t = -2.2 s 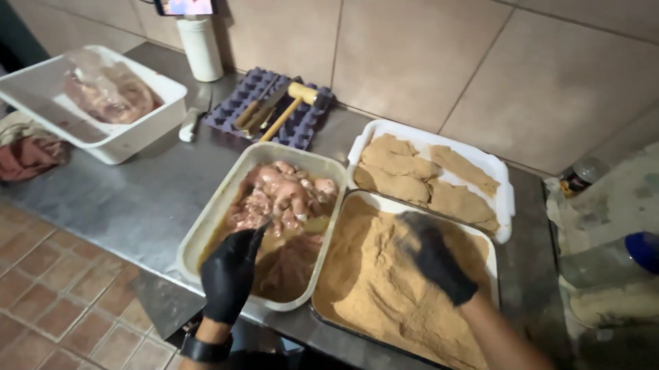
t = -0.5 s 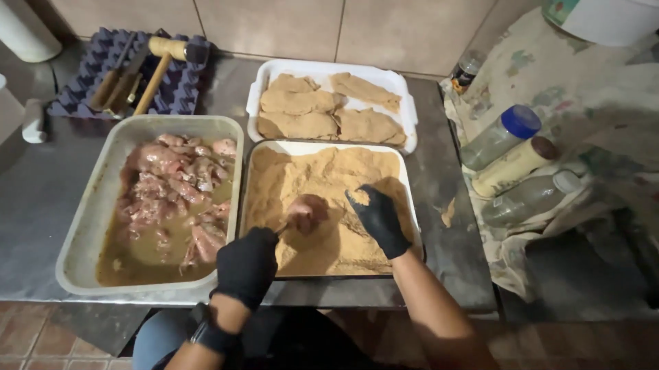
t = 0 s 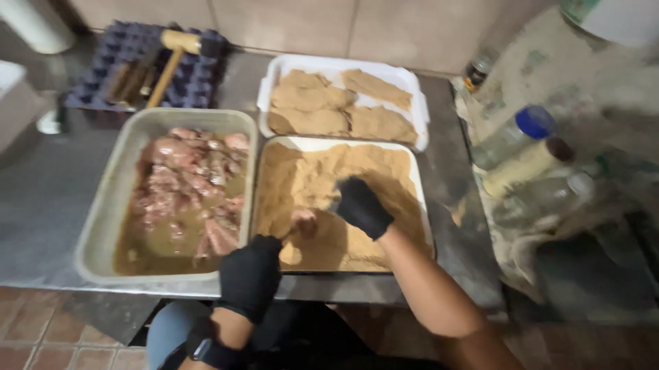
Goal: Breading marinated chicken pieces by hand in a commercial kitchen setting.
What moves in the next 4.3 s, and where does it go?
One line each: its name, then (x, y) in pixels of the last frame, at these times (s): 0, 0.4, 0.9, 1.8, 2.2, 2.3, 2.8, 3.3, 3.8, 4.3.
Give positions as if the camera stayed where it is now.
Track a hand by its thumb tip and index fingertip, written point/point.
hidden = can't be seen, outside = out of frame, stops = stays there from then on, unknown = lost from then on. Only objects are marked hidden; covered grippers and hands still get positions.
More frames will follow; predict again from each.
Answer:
metal fork: (288, 233) (287, 238) (289, 235) (272, 213) (277, 215) stops
marinated chicken cutlet: (304, 221) (303, 220) (314, 211) (295, 199) (312, 203) (306, 205) stops
left hand: (271, 254)/(275, 253) (277, 253)/(275, 257) (265, 267)/(275, 259) (249, 232)/(260, 233) (260, 231)/(260, 236) (261, 234)/(266, 234) (265, 228)/(267, 234) (263, 229)/(265, 238) (266, 238)/(267, 236) (260, 234)/(269, 231)
right hand: (329, 206)/(331, 194) (329, 208)/(331, 199) (341, 190)/(353, 187) (347, 200)/(347, 179) (371, 214)/(378, 190) (364, 203)/(366, 187) (320, 192)/(330, 164) (342, 176)/(352, 160) (343, 171)/(349, 152) (366, 221)/(371, 188)

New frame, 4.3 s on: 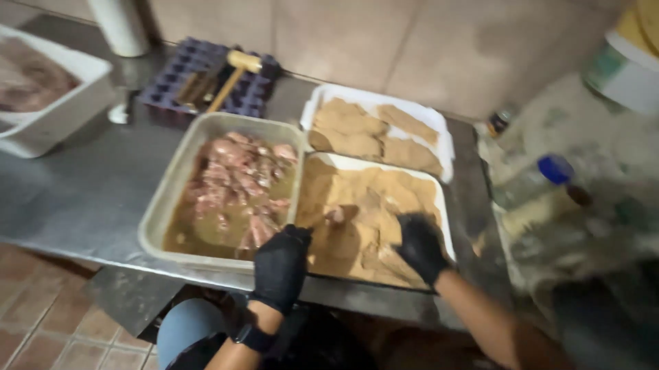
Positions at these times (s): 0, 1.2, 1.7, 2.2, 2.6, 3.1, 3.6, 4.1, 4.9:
metal fork: (317, 225) (325, 247) (316, 255) (261, 182) (263, 177) (259, 187) (257, 182) (256, 179) (251, 183)
marinated chicken cutlet: (340, 216) (341, 228) (346, 221) (349, 169) (336, 202) stops
left hand: (302, 237)/(310, 236) (300, 270)/(310, 247) (289, 265)/(292, 252) (246, 201)/(249, 193) (249, 204)/(244, 202) (244, 212)/(247, 201) (242, 205)/(243, 201) (242, 203)/(243, 203) (238, 200)/(239, 201)
right hand: (389, 244)/(397, 213) (332, 204)/(333, 206) (344, 207)/(348, 198) (353, 153)/(362, 138) (345, 240)/(343, 229) (376, 257)/(389, 222) (372, 199)/(376, 180) (343, 219)/(356, 190) (360, 209)/(372, 187)

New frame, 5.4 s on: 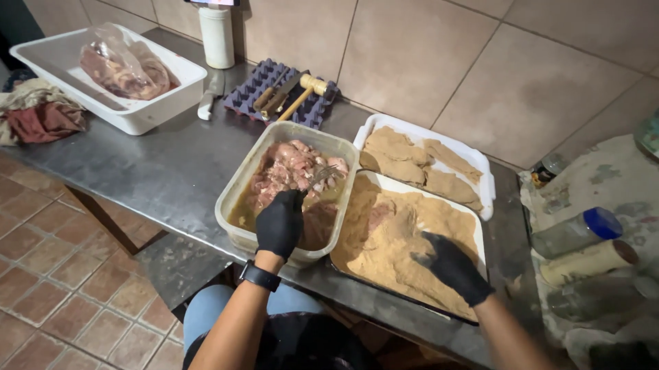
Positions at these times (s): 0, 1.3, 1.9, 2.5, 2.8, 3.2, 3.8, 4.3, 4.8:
metal fork: (316, 180) (321, 180) (310, 170) (248, 190) (246, 184) (247, 184) (248, 185) (261, 190) (260, 201)
left hand: (300, 197)/(300, 200) (302, 200)/(305, 197) (293, 198)/(295, 195) (231, 201)/(230, 198) (222, 200)/(224, 197) (226, 193)/(225, 191) (230, 187)/(233, 193) (237, 191)/(242, 194) (236, 196)/(239, 199)
right hand: (416, 255)/(423, 233) (384, 215)/(402, 201) (385, 222)/(406, 208) (383, 223)/(403, 207) (382, 224)/(403, 207) (381, 222)/(402, 207) (383, 229)/(403, 206) stops

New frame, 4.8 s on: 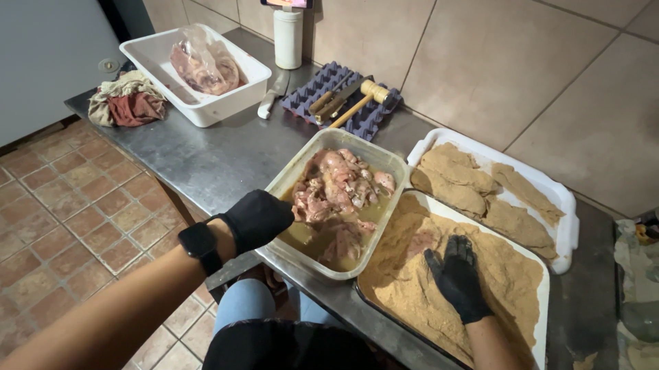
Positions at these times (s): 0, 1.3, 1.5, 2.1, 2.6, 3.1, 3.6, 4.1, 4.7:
metal fork: (299, 209) (305, 182) (306, 179) (309, 187) (323, 197) hidden hidden hidden hidden
left hand: (276, 200)/(278, 204) (303, 204)/(298, 205) (300, 185)/(294, 186) (315, 185)/(307, 184) (320, 187)/(311, 189) (311, 177)/(303, 174) (325, 170)/(319, 174) (332, 204)/(332, 209) (339, 177)/(335, 181)

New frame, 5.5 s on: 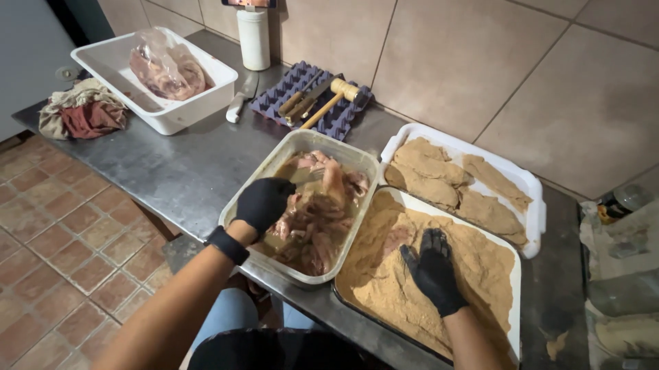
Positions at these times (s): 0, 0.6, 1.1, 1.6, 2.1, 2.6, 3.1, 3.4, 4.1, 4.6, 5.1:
metal fork: (303, 189) hidden hidden (287, 176) (279, 203) (299, 178) (305, 176) (308, 174) (296, 131) (306, 191) (307, 195)
marinated chicken strip: hidden hidden hidden hidden hidden (309, 174) (325, 162) (318, 168) (318, 128) (322, 183) (321, 188)
left hand: (287, 192)/(295, 191) (261, 179)/(259, 180) (290, 172)/(291, 176) (276, 178)/(277, 178) (264, 205)/(265, 204) (286, 179)/(285, 179) (315, 175)/(310, 179) (300, 172)/(303, 174) (287, 140)/(287, 136) (297, 197)/(300, 194) (299, 204)/(300, 200)
right hand: (402, 249)/(428, 232) (402, 247)/(428, 231) (405, 250)/(429, 230) (404, 249)/(428, 229) (399, 247)/(426, 230) (399, 248)/(426, 230) (399, 248)/(427, 231) (399, 247)/(426, 231) (399, 247)/(425, 231) (378, 260)/(409, 232) (425, 239)/(438, 230)

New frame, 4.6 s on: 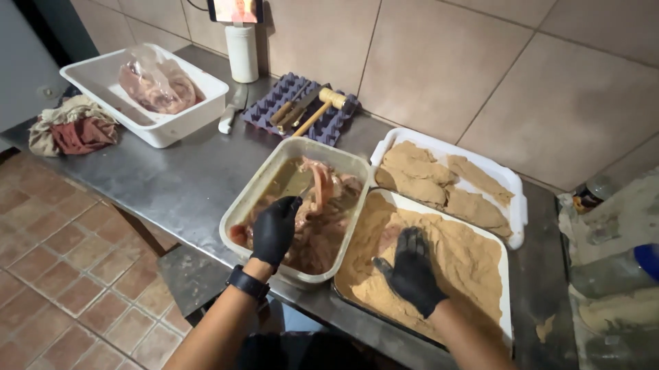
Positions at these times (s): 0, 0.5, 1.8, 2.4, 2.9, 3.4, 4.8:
right hand: (376, 259)/(404, 231) (419, 237)/(431, 228) (434, 266)/(432, 246) (401, 230)/(413, 220) (401, 245)/(411, 230) (409, 250)/(414, 242) (438, 259)/(440, 244)

